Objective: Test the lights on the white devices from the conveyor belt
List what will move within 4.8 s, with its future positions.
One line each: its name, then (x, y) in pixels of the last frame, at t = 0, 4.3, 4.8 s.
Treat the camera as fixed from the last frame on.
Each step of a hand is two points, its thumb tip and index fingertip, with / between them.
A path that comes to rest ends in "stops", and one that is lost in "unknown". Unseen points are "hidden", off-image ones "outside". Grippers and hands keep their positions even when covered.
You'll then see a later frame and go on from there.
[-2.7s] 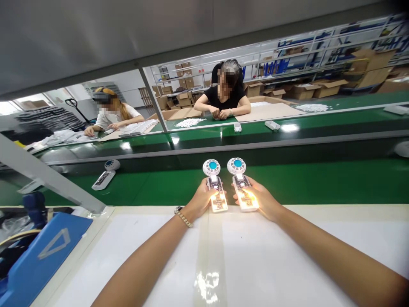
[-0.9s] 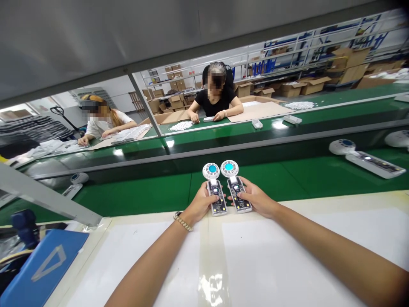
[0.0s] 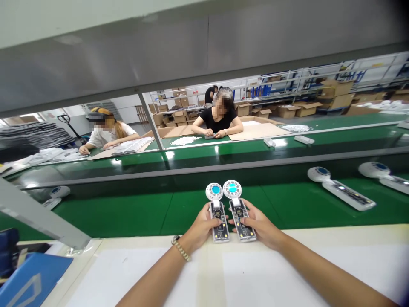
white device with round blue-centered head: (218, 212) (75, 211) (75, 211)
white device with round blue-centered head: (239, 211) (104, 218) (104, 218)

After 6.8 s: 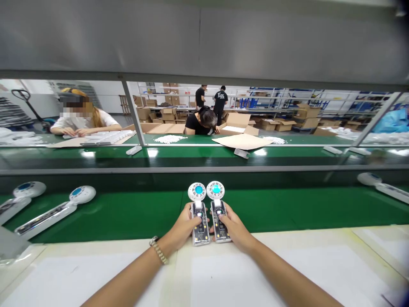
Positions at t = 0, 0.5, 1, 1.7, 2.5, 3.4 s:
white device with round blue-centered head: (199, 213) (201, 214) (198, 214) (201, 214) (202, 213) (193, 226)
white device with round blue-centered head: (219, 211) (220, 212) (217, 212) (219, 211) (220, 211) (234, 222)
left hand: (204, 217)/(201, 206) (204, 217)/(202, 207) (204, 218)/(202, 207) (207, 221)/(202, 206) (207, 222)/(203, 206) (194, 199)/(201, 221)
right hand: (218, 212)/(216, 202) (217, 213)/(214, 204) (217, 214)/(214, 205) (217, 219)/(215, 206) (216, 218)/(215, 205) (235, 194)/(222, 212)

